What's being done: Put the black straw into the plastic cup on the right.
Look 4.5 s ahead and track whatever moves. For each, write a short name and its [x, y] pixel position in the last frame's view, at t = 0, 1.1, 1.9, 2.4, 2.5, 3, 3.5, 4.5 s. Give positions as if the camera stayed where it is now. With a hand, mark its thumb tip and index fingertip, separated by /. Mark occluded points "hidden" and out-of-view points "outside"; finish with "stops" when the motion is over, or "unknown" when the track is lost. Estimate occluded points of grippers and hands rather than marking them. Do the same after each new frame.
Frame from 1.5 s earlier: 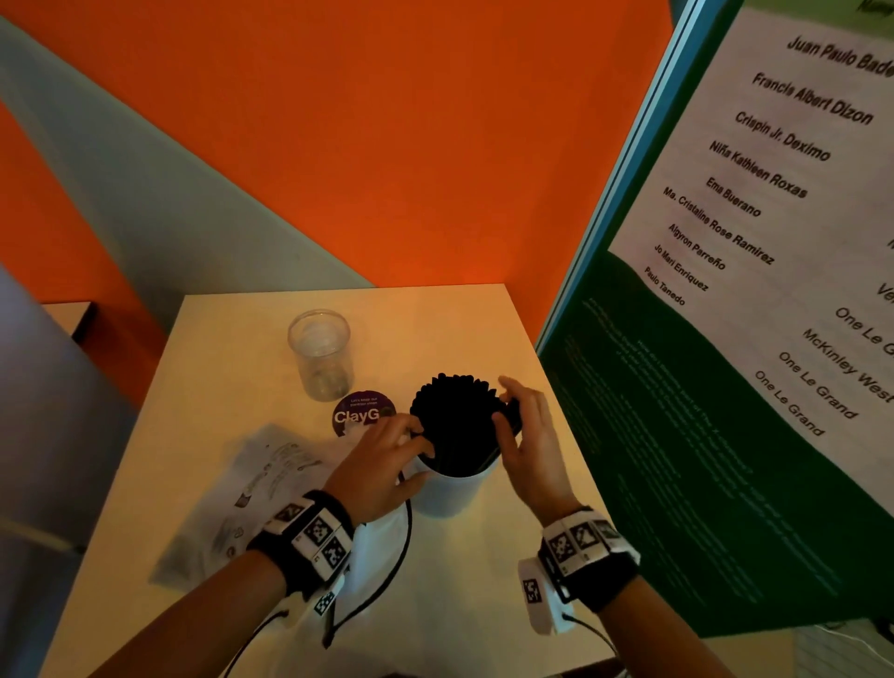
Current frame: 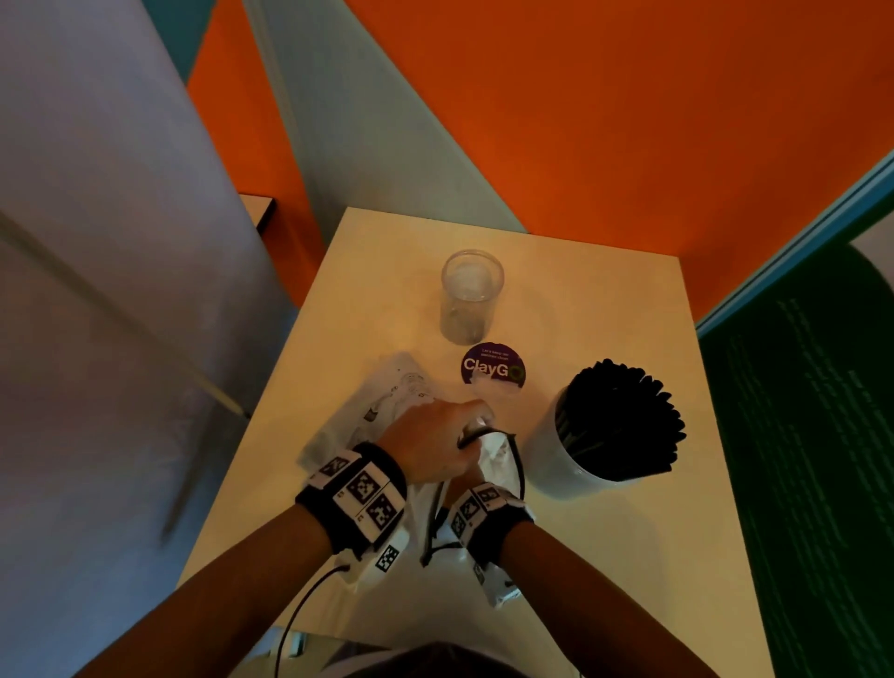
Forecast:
white plastic cup of black straws: [594, 440] [594, 440] [594, 440] [594, 440] [594, 440] [611, 433] [602, 419] [592, 434]
bunch of black straws: hidden [514, 496] [651, 437] [704, 431] [677, 429] hidden hidden hidden
left hand: [483, 440]/[495, 422] [520, 515]/[554, 464] [622, 451]/[643, 469] [599, 455]/[582, 342] [595, 466]/[571, 347] [593, 480]/[588, 354] [591, 459]/[594, 348] [532, 478]/[520, 405]
right hand: [486, 470]/[475, 465] [537, 513]/[546, 527] [675, 425]/[685, 402] [717, 394]/[734, 354] [675, 413]/[673, 383] [614, 483]/[672, 386] [605, 461]/[640, 366] [540, 538]/[549, 536]

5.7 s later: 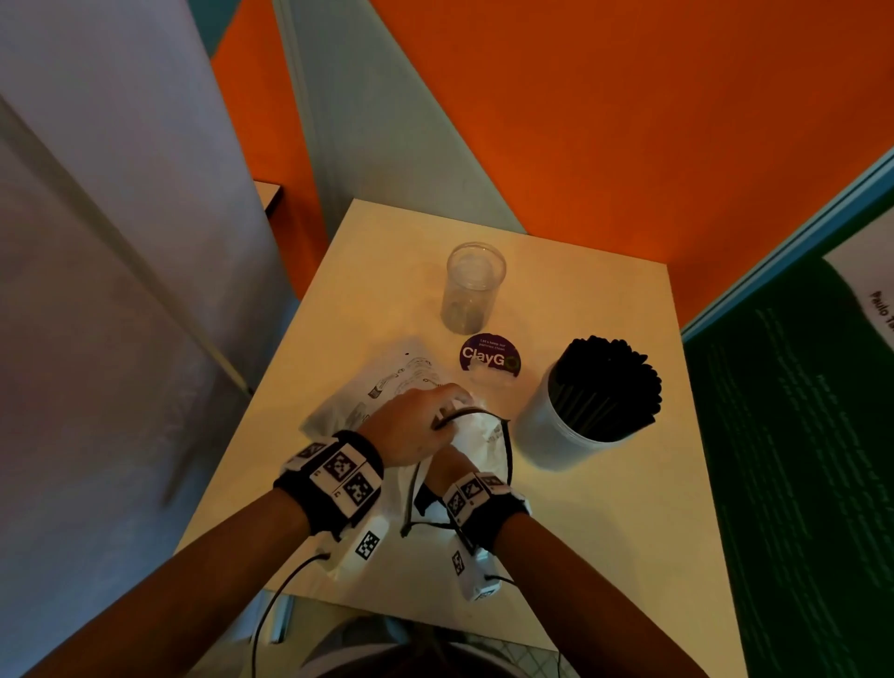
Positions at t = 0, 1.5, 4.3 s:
frosted bag with black zipper: [402, 419] [436, 412] [445, 413]
bunch of black straws: [426, 499] [696, 390] hidden
left hand: [456, 427]/[471, 399] [601, 423]/[603, 380] [522, 468]/[572, 424]
right hand: [418, 498]/[425, 469] [727, 373]/[755, 364] [553, 480]/[553, 491]

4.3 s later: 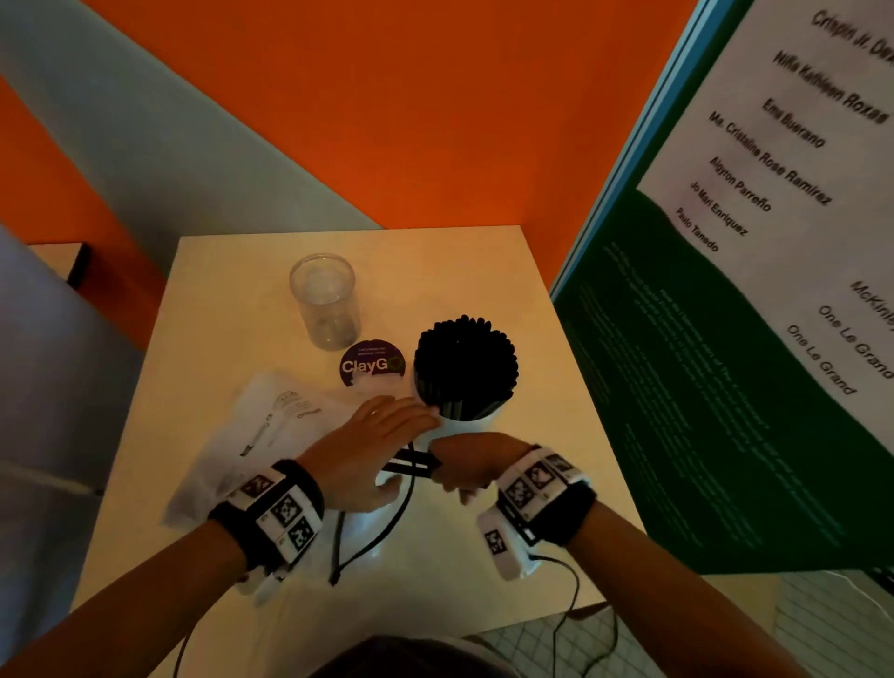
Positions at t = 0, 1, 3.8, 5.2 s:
frosted bag with black zipper: [293, 454] [289, 461] [264, 443] [286, 457]
bunch of black straws: [412, 463] [524, 354] hidden hidden
bunch of black straws: hidden hidden [333, 517] [516, 349]
left hand: [403, 475]/[438, 415] [476, 412]/[473, 363] [333, 435]/[349, 388] [435, 424]/[437, 401]
right hand: [438, 474]/[442, 485] [555, 295]/[548, 305] [324, 483]/[324, 476] [521, 300]/[529, 292]

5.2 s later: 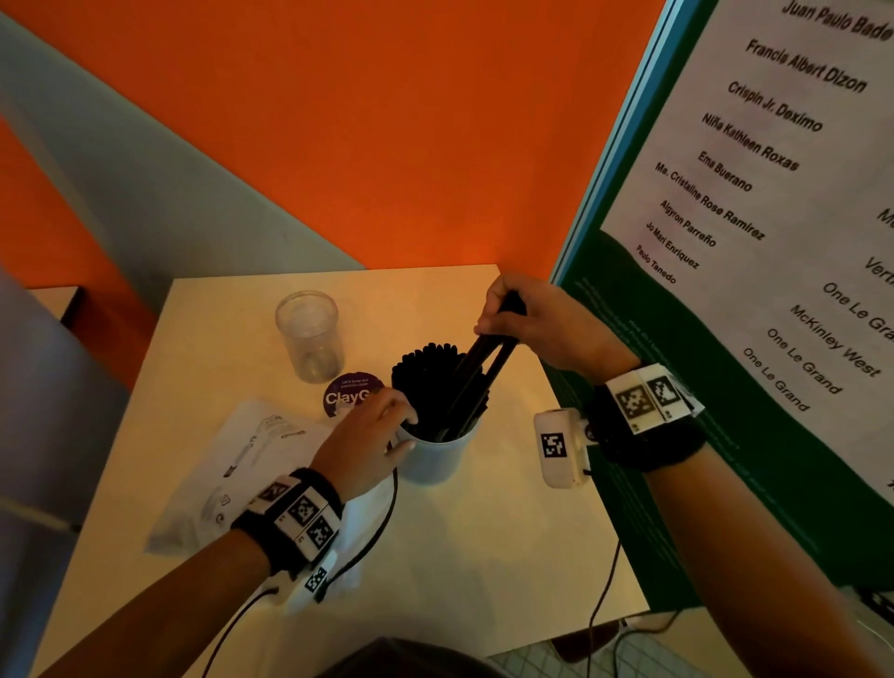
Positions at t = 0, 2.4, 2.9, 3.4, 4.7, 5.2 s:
white plastic cup of black straws: [436, 431] [436, 431] [436, 431] [436, 431] [436, 431] [441, 404]
bunch of black straws: hidden hidden [401, 464] [416, 444] hidden hidden
left hand: [410, 445]/[412, 422] [361, 440]/[366, 412] [408, 484]/[408, 411] [421, 456]/[432, 437] [419, 442]/[386, 367] [437, 447]/[411, 351]

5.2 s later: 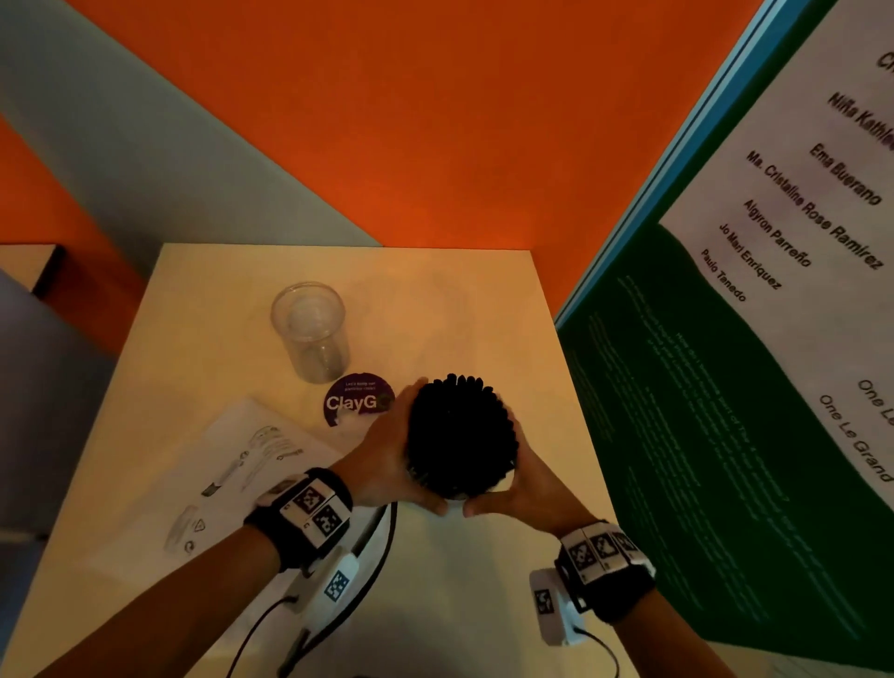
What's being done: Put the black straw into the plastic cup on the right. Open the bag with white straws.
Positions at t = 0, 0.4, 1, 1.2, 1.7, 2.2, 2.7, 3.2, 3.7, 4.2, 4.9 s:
white plastic cup of black straws: [460, 450] [456, 445] [446, 437] [445, 444] [452, 442] [535, 366] [489, 399] [480, 427] [488, 414] stops
frosted bag with black zipper: [244, 503] [244, 503] [244, 503] [244, 503] [245, 509] [360, 453] [417, 492] [432, 491] stops
clear plastic cup: [313, 331] [313, 331] [313, 331] [313, 331] [313, 331] [313, 331] [313, 331] [313, 331] [303, 331] [309, 363] [291, 392]
clear bag of white straws: hidden hidden hidden hidden hidden [267, 519] [267, 519] [267, 519] [240, 545] [99, 573] outside
left hand: [451, 508]/[428, 378] [441, 497]/[419, 368] [450, 497]/[420, 356] [436, 500]/[397, 365] [350, 515]/[342, 491] [433, 434]/[443, 415] [400, 512]/[399, 499] [363, 482]/[375, 477] [231, 452]/[242, 441] [128, 474]/[129, 477] [128, 488]/[126, 469]
right hand: [458, 507]/[495, 396] [461, 502]/[493, 378] [413, 472]/[428, 364] [414, 448]/[422, 370] [504, 427]/[475, 415] [589, 373]/[569, 353] [540, 400]/[514, 376] [533, 419]/[508, 410] [308, 335]/[301, 310] [310, 386]/[309, 378] [310, 440]/[296, 444]

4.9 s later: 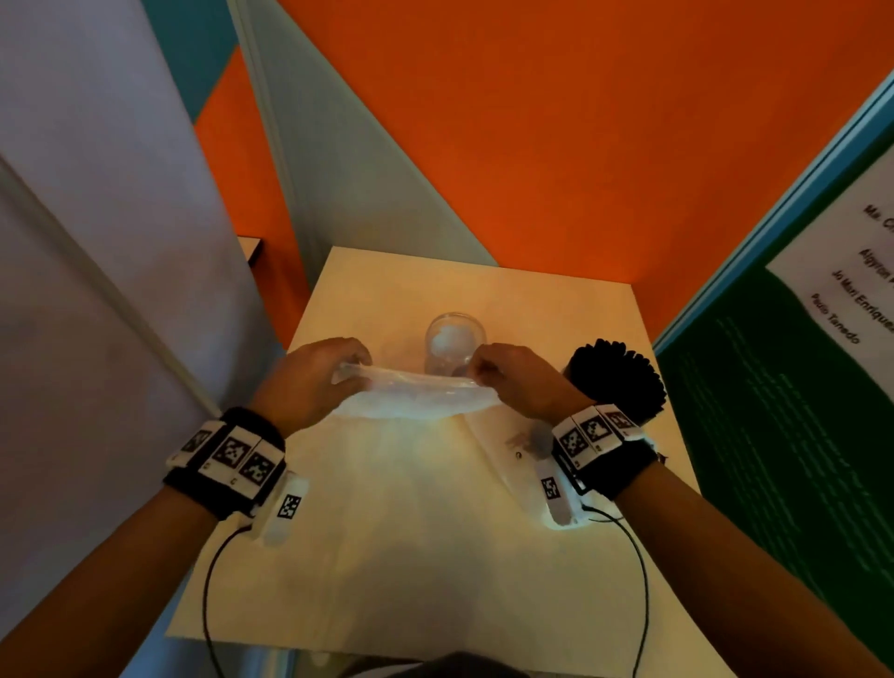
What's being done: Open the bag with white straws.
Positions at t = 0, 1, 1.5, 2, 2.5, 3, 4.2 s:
clear plastic cup: [454, 347] [454, 347] [454, 347] [454, 347] [454, 347] [460, 355] [451, 400]
clear bag of white straws: [412, 396] [455, 471] [468, 488] [436, 498] [414, 469] [425, 471] [350, 452]
left hand: [369, 380]/[369, 368] [389, 382]/[392, 357] [392, 377]/[402, 351] [400, 394]/[384, 411] [372, 387]/[377, 400] [404, 423]/[403, 436] [398, 452]/[396, 456]
right hand: [484, 377]/[471, 378] [538, 420]/[533, 425] [508, 445]/[494, 412] [410, 416]/[408, 412] [399, 417]/[408, 406] [456, 391]/[460, 369] [387, 470]/[395, 460]

